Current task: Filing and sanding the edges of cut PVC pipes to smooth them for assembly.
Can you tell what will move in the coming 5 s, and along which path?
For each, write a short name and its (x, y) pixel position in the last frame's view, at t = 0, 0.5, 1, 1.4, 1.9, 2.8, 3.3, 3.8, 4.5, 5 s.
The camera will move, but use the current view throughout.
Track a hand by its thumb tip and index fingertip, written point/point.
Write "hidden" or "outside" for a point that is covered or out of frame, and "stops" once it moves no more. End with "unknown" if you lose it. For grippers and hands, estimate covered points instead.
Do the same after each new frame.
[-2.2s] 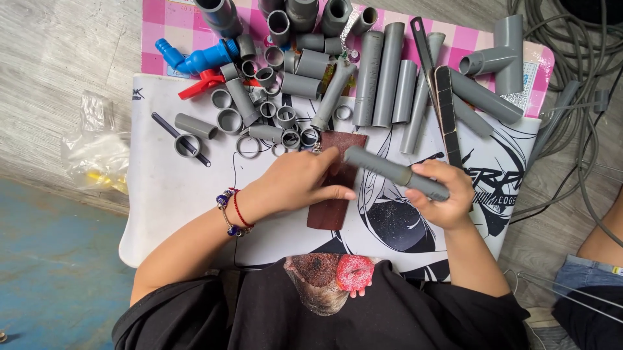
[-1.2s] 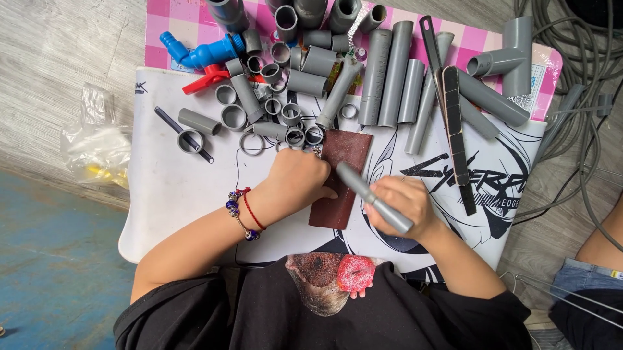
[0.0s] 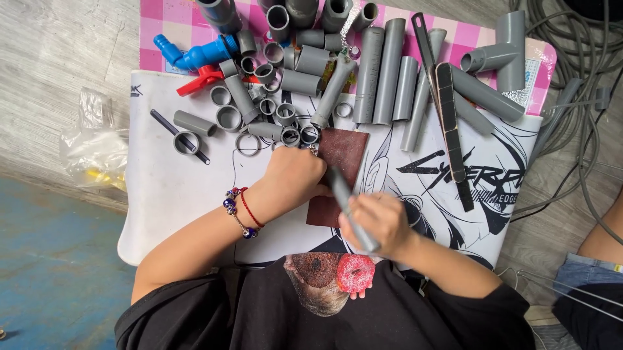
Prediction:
gray PVC pipe with angled end: (352, 209) (373, 179) (349, 210) (353, 204) (365, 185) (367, 179) (358, 193) (361, 196) (363, 197) (361, 205)
left hand: (322, 195)/(310, 175) (323, 194)/(311, 173) (321, 192)/(310, 174) (321, 193)/(309, 172) (323, 193)/(310, 172) (323, 192)/(310, 173) (329, 199)/(307, 177) (347, 190)/(356, 154) (349, 175)/(330, 155) (351, 160)/(357, 151)
right hand: (345, 213)/(353, 215) (364, 181)/(374, 178) (343, 215)/(350, 215) (346, 207)/(355, 210) (357, 189)/(365, 186) (360, 184)/(367, 178) (349, 204)/(354, 190) (359, 206)/(349, 212) (361, 212)/(348, 212) (358, 209)/(341, 206)

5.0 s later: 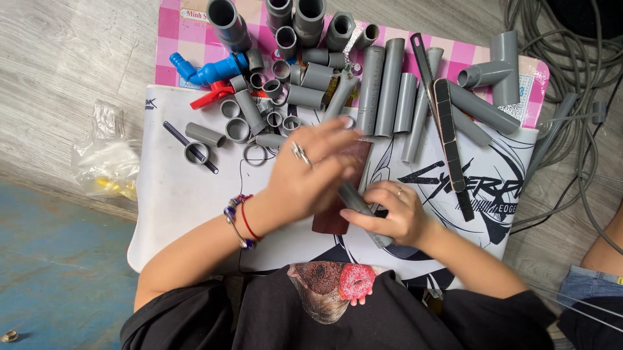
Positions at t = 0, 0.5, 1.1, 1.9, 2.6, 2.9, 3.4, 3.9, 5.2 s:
gray PVC pipe with angled end: (363, 211) (263, 140) (225, 118) (215, 119) (270, 116) (402, 180) (384, 196) (375, 201) (373, 192)
left hand: (353, 166)/(359, 158) (403, 234)/(422, 217) (395, 267)/(407, 248) (391, 251)/(399, 239) (386, 269)/(394, 258) (340, 202)/(327, 188) (341, 199)/(323, 180) (338, 197)/(321, 180) (338, 195)/(322, 179)
right hand: (360, 215)/(344, 211) (271, 146)/(265, 155) (241, 114)/(222, 133) (231, 108)/(210, 129) (269, 148)/(254, 128) (399, 218)/(389, 181) (377, 214)/(377, 194) (370, 209)/(368, 203) (367, 197)/(368, 194)

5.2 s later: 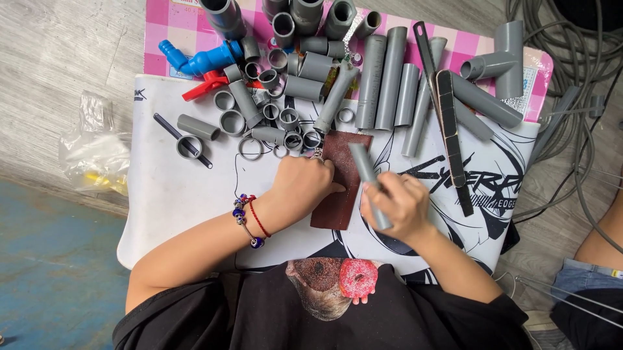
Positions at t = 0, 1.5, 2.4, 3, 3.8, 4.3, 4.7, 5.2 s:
gray PVC pipe with angled end: (371, 186) (381, 185) (372, 193) (378, 186) (386, 197) (381, 221) (382, 217) (384, 213)
left hand: (335, 189)/(319, 172) (337, 190)/(319, 172) (335, 190)/(318, 171) (336, 189)/(318, 170) (338, 191)/(320, 171) (356, 212)/(346, 184) (358, 206)/(344, 180) (358, 201)/(333, 181)
right hand: (365, 191)/(366, 188) (376, 190)/(377, 189) (367, 200)/(370, 198) (374, 190)/(375, 193) (380, 205)/(375, 198) (378, 234)/(381, 228) (380, 228)/(380, 224) (380, 222)/(381, 218)

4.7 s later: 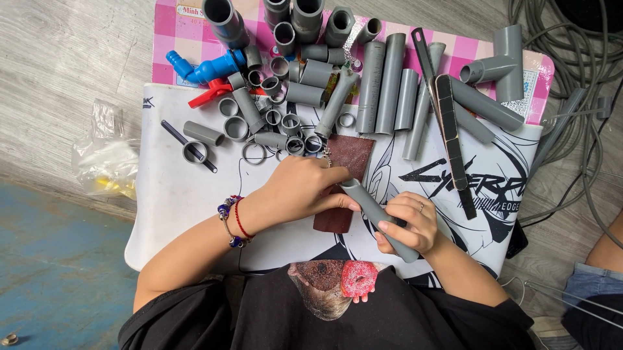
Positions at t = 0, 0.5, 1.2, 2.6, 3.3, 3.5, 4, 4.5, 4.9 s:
gray PVC pipe with angled end: (380, 220) (381, 215) (413, 194) (409, 188) (404, 193) (406, 190) (410, 188) (412, 186) (413, 178)
left hand: (355, 209)/(342, 184) (355, 204)/(331, 184) (349, 169)/(350, 140) (361, 214)/(379, 156) (356, 177)/(382, 176) (335, 146)/(360, 155) (339, 143)/(343, 122) (337, 141)/(349, 117) (333, 147)/(349, 118)
right hand: (378, 231)/(378, 227) (378, 225)/(378, 220) (422, 200)/(422, 183) (431, 187)/(413, 175) (424, 194)/(405, 180) (427, 190)/(409, 179) (431, 190)/(414, 177) (433, 188)/(416, 174) (431, 180)/(418, 168)

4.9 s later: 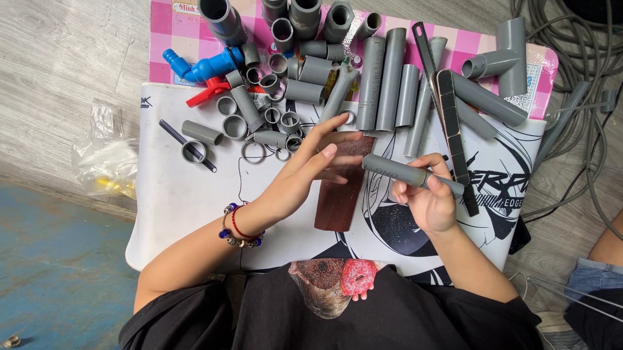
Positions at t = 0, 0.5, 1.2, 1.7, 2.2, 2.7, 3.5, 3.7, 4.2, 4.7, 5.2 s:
gray PVC pipe with angled end: (413, 176) (409, 178) (408, 179) (408, 178) (408, 179) (408, 178) (407, 177) (401, 180) (397, 183) (396, 185) (404, 185)
left hand: (331, 146)/(347, 116) (326, 144)/(347, 117) (321, 135)/(342, 121) (327, 147)/(345, 121) (333, 155)/(349, 123) (328, 149)/(346, 124) (330, 152)/(351, 129) (325, 149)/(357, 126) (323, 149)/(356, 119) (310, 142)/(350, 115) (344, 179)/(355, 121)
right hand: (431, 178)/(418, 166) (425, 179)/(415, 167) (422, 183)/(415, 168) (420, 182)/(413, 167) (423, 180)/(414, 166) (421, 182)/(412, 167) (418, 182)/(413, 166) (409, 186)/(407, 168) (403, 193)/(403, 175) (399, 192)/(399, 175) (417, 190)/(409, 174)

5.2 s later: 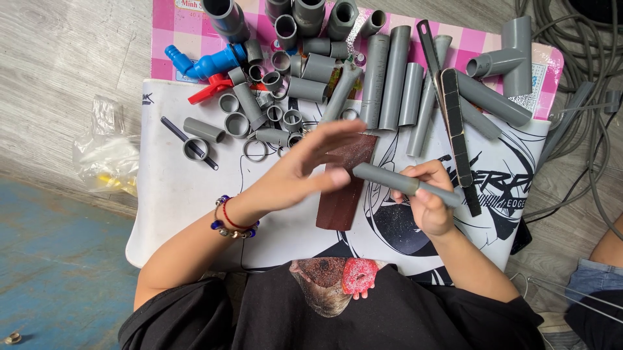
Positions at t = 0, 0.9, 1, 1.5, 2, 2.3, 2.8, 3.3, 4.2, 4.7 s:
gray PVC pipe with angled end: (407, 185) (408, 193) (408, 193) (408, 192) (408, 189) (407, 187) (406, 188) (404, 189) (414, 174) (413, 180)
left hand: (347, 178)/(358, 120) (354, 202)/(380, 192) (353, 200)/(379, 191) (352, 193)/(377, 187) (353, 182)/(377, 179) (354, 194)/(379, 178) (353, 195)/(375, 178) (356, 196)/(375, 175) (340, 228)/(345, 229) (313, 293)/(309, 302)
right hand: (420, 189)/(412, 174) (430, 190)/(410, 182) (428, 190)/(409, 182) (430, 187)/(409, 180) (429, 186)/(408, 176) (428, 186)/(409, 176) (427, 186)/(408, 176) (440, 187)/(406, 176) (438, 179)/(414, 164) (438, 185)/(412, 171)

